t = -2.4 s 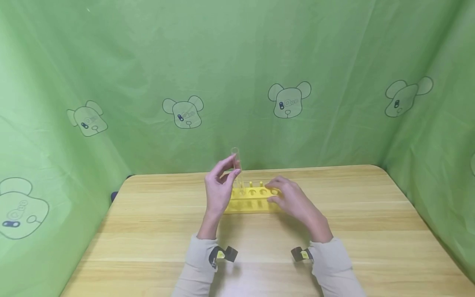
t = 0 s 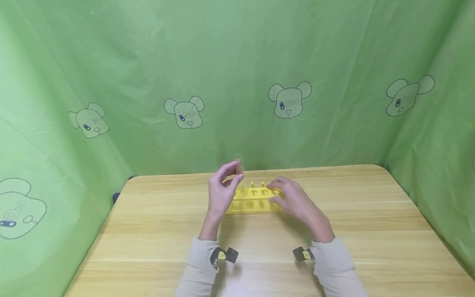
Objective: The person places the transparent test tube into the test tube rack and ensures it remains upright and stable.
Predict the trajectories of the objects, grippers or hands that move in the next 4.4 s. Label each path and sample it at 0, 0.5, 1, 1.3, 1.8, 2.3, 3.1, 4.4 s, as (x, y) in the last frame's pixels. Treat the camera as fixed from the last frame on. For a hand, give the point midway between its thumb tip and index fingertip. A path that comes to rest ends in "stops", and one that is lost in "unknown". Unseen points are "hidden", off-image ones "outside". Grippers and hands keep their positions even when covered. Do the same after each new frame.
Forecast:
left hand: (253, 169) (254, 170) (253, 173) (254, 174) (253, 176) stops

